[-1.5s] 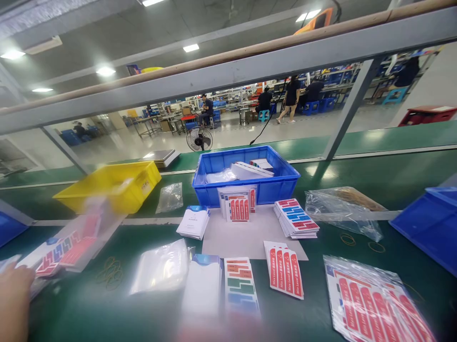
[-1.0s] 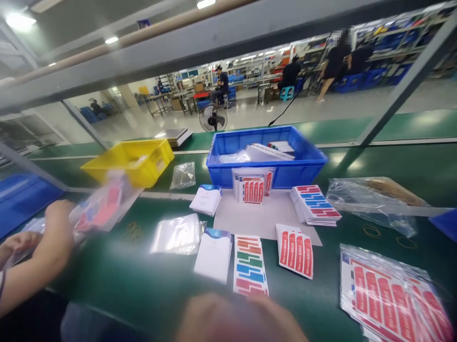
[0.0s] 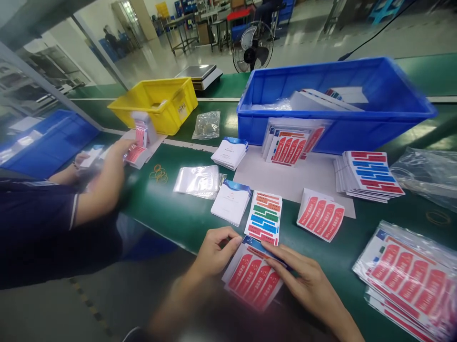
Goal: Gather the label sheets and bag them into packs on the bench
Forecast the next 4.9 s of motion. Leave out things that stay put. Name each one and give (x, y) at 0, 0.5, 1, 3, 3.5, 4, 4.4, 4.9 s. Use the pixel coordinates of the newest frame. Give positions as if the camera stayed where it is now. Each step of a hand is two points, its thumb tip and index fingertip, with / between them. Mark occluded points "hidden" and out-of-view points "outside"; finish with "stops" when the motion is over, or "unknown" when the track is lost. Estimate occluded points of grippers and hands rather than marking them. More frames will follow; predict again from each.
clear bag of red label sheets: (253, 276) (251, 292) (238, 283) hidden hidden hidden (276, 273) (275, 277)
right hand: (271, 261)/(258, 242) (269, 268)/(253, 251) (256, 278)/(242, 262) (270, 269)/(264, 268) (274, 261)/(266, 261) (293, 257)/(286, 266) (297, 257)/(291, 267) (284, 266)/(277, 276)

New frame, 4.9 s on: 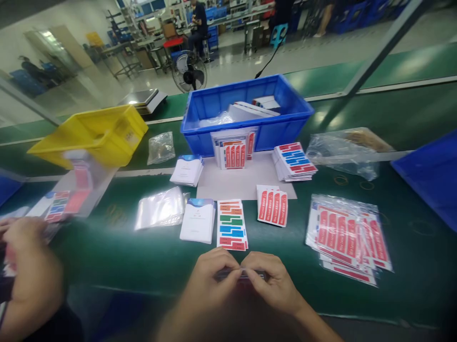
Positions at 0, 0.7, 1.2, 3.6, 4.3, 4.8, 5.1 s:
clear bag of red label sheets: (244, 283) (259, 284) (256, 286) (368, 235) (350, 228) (362, 226) (350, 226)
left hand: (241, 271)/(241, 282) (234, 268)/(229, 287) (250, 274)/(248, 288) (216, 249)/(216, 229) (299, 273)/(299, 246) (367, 236)/(347, 222) (351, 227)/(344, 227)
right hand: (245, 270)/(242, 283) (280, 262)/(278, 277) (259, 281)/(259, 284) (368, 212)/(366, 195) (339, 220)/(348, 202) (375, 237)/(371, 242) (362, 241)/(360, 248)

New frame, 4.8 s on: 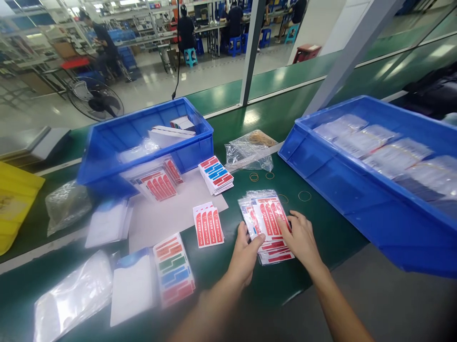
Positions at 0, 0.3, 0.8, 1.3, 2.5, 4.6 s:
stack of bagged label packs: (267, 226) (262, 228) (294, 231) (248, 220) (157, 184) (150, 224)
white card with blue header: (133, 287) (133, 287) (133, 287) (133, 287) (133, 287) outside
left hand: (265, 232)/(256, 221) (259, 225)/(258, 223) (275, 259)/(275, 242) (236, 239)/(236, 223) (152, 202)/(131, 190) outside
right hand: (279, 220)/(282, 222) (272, 228)/(275, 232) (287, 243)/(289, 223) (246, 225)/(249, 207) (163, 181)/(177, 160) (167, 258)/(170, 259)

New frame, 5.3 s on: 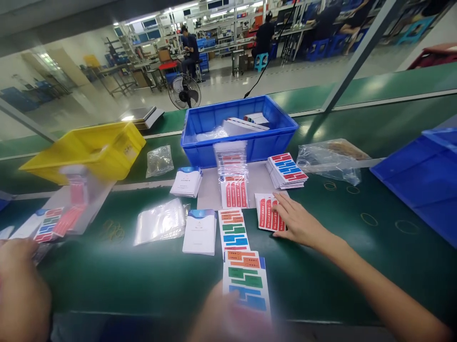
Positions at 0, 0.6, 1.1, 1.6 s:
white card with blue header: (261, 276) (256, 266) (255, 266) (255, 261)
red label sheet: (271, 215) (274, 215) (277, 225) (276, 295)
left hand: (239, 283)/(241, 274) (235, 271)/(238, 263) (235, 270)/(237, 262) (229, 268)/(246, 265)
right hand: (274, 230)/(272, 209) (281, 225)/(281, 217) (280, 220)/(279, 212) (273, 270)/(284, 279)

